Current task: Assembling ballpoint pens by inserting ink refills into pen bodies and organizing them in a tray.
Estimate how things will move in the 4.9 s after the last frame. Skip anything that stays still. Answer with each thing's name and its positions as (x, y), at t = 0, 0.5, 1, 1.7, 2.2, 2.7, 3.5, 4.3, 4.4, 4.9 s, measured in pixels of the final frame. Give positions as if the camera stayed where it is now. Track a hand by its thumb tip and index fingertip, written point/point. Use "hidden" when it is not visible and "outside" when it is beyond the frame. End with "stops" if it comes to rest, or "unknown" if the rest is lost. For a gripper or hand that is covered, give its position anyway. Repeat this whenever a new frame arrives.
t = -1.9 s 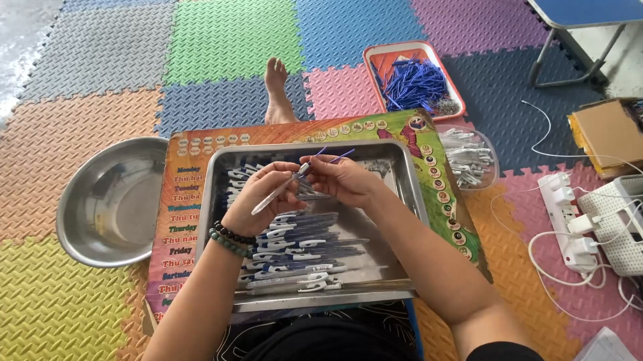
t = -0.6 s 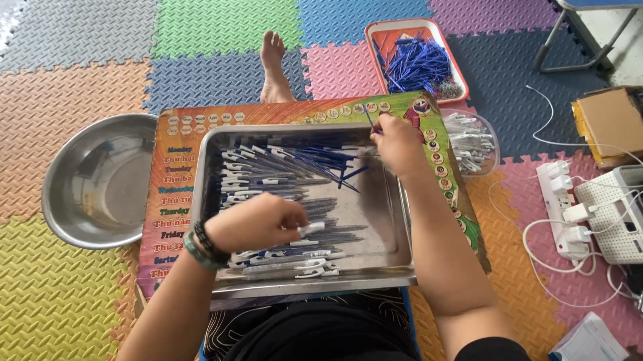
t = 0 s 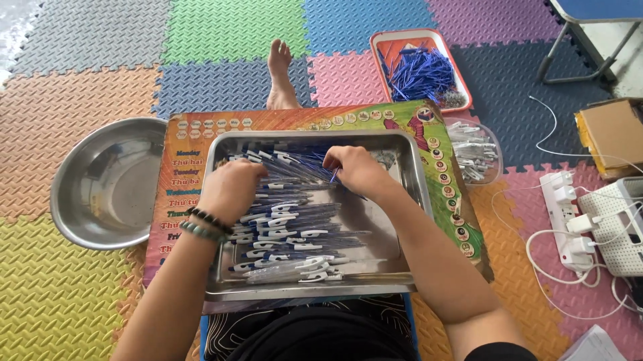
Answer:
clear pen body with white clip: hidden hidden (295, 156) (304, 196) (313, 207) (306, 194) (305, 186) stops
blue ink refill: (335, 174) (321, 188) (351, 162) (327, 144) (345, 134) (351, 146) (339, 150) (335, 158) (334, 156) (325, 174)
blue pen plunger: hidden hidden hidden hidden hidden (300, 155) (297, 147) (294, 145) stops
left hand: (256, 178)/(265, 179) (252, 182)/(260, 178) (284, 146)/(281, 134) (301, 175)/(297, 154) (308, 185)/(310, 170) (308, 183)/(304, 159) (303, 181)/(298, 153) (305, 179)/(299, 151) (305, 177)/(298, 150) (303, 175)/(293, 149)
right hand: (336, 171)/(326, 167) (324, 183)/(322, 183) (321, 182)/(326, 174) (325, 167)/(324, 163) (322, 150)/(328, 156) (320, 158)/(321, 156) (307, 164)/(312, 159) (303, 172)/(310, 165) (304, 168)/(310, 163) (303, 176)/(305, 170)

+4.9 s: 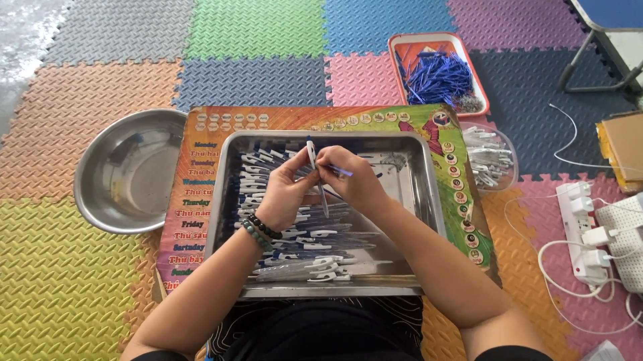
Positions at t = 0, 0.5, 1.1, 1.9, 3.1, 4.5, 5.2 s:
clear pen body with white clip: (318, 178) (326, 189) (328, 205) (299, 192) (279, 173) hidden hidden
blue ink refill: (340, 170) (363, 142) (392, 132) (356, 150) (361, 147) (336, 198) (358, 164)
blue pen plunger: (308, 138) (329, 146) (349, 142) hidden hidden hidden hidden
left hand: (318, 170)/(309, 145) (327, 182)/(328, 159) (332, 199)/(338, 176) (305, 171)/(314, 162) (296, 164)/(310, 162) (289, 216)/(293, 213) (303, 150)/(296, 142)
right hand: (318, 172)/(320, 165) (333, 146)/(331, 149) (362, 121)/(352, 126) (323, 149)/(321, 161) (337, 144)/(334, 153) (336, 207)/(331, 202) (329, 179)/(330, 160)

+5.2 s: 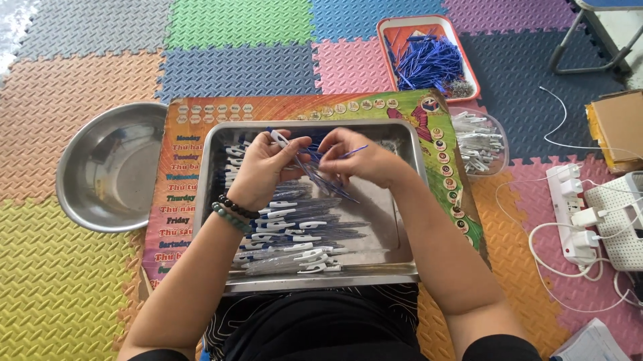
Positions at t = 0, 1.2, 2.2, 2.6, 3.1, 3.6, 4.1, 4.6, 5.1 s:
clear pen body with white clip: (298, 160) (311, 171) (312, 174) (321, 180) (322, 189) (319, 191) (317, 200) (307, 188) (288, 170)
blue ink refill: (351, 153) (340, 135) (341, 137) hidden hidden hidden hidden hidden hidden
blue pen plunger: (270, 129) (305, 130) (310, 131) (324, 136) (328, 144) (327, 147) (346, 125) hidden hidden
left hand: (294, 140)/(287, 133) (310, 169)/(305, 138) (313, 172)/(311, 144) (321, 178)/(323, 153) (326, 185)/(329, 162) (321, 188)/(326, 166) (319, 194)/(328, 171) (307, 170)/(317, 153) (294, 158)/(309, 155)
right hand: (321, 169)/(322, 151) (311, 152)/(317, 146) (338, 158)/(341, 142) (331, 122)/(325, 142) (327, 133)/(329, 142) (326, 138)/(330, 149) (358, 110)/(347, 111) (335, 125)/(312, 145) (327, 149)/(318, 149)

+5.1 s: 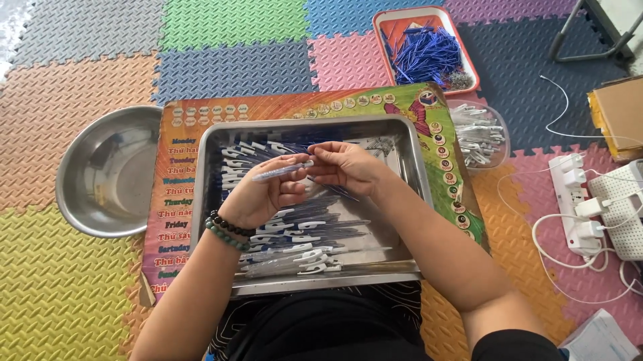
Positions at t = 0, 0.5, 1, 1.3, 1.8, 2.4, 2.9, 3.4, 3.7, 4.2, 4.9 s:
clear pen body with white clip: (281, 171) (286, 143) (276, 132) (274, 139) (270, 142) (301, 144) (287, 131) (397, 160) (435, 165) (369, 165) (284, 135)
blue ink refill: hidden hidden hidden hidden hidden hidden hidden hidden (381, 196) (365, 198) (341, 200)
left hand: (286, 160)/(302, 155) (289, 150)/(297, 141) (284, 139)/(282, 132) (280, 142)/(273, 136) (260, 140)/(266, 134) (301, 151)/(309, 143) (285, 141)/(289, 115) (308, 158)/(304, 119) (313, 170)/(314, 133) (356, 194)/(360, 167) (303, 150)/(302, 139)
right hand: (320, 149)/(312, 149) (315, 146)/(299, 158) (321, 140)/(304, 153) (318, 148)/(305, 152) (321, 139)/(300, 159) (328, 129)/(309, 153) (317, 132)/(306, 134) (383, 168)/(387, 157) (439, 159)/(446, 166) (361, 173)/(366, 166) (343, 196)/(346, 195)

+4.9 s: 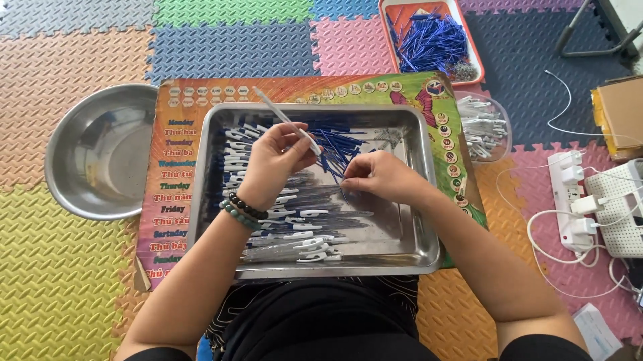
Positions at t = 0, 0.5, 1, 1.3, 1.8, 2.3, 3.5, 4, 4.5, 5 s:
clear pen body with white clip: (287, 121) (289, 126) (317, 136) (319, 138) (272, 128) (269, 129) (295, 146) (299, 147) (282, 140) (365, 172)
blue ink refill: (342, 191) (351, 142) (377, 111) (362, 125) (340, 134) (339, 131) (335, 145) (337, 146) (366, 142) (417, 143)
left hand: (306, 138)/(305, 126) (308, 145)/(305, 131) (316, 156)/(321, 136) (310, 153)/(317, 135) (285, 128)/(283, 123) (284, 129)/(281, 122) (322, 150)/(317, 139) (323, 152)/(320, 144) (304, 138)/(309, 132) (369, 186)/(358, 179)
right hand: (344, 187)/(347, 185) (356, 157)/(348, 150) (377, 113)/(378, 109) (392, 116)/(392, 115) (371, 137)/(362, 133) (370, 135)/(363, 130) (354, 148)/(351, 144) (356, 146)/(359, 128) (393, 141)/(399, 127) (454, 140)/(463, 128)

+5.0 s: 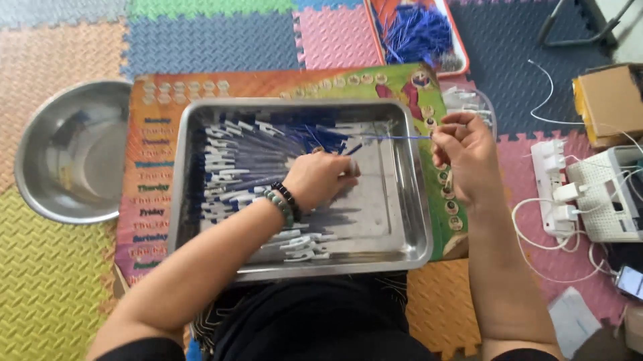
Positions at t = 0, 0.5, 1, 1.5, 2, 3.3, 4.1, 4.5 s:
clear pen body with white clip: (352, 168) (335, 165) (335, 143) (355, 159) (396, 159) (421, 149) (413, 154) (421, 152)
blue ink refill: (402, 137) (403, 141) (376, 147) (360, 161) (343, 174) stops
left hand: (355, 182)/(344, 176) (348, 180)/(346, 172) (349, 166)/(339, 157) (360, 182)/(353, 175) (338, 176)/(342, 164) (326, 175)/(336, 168) (326, 176)/(337, 165) (327, 175)/(337, 162)
right hand: (438, 134)/(446, 121) (438, 136)/(445, 124) (390, 147)/(397, 135) (362, 149)/(355, 138) (401, 148)/(405, 142) (431, 146)/(438, 145) (425, 152)/(427, 144) (435, 150)/(436, 143)

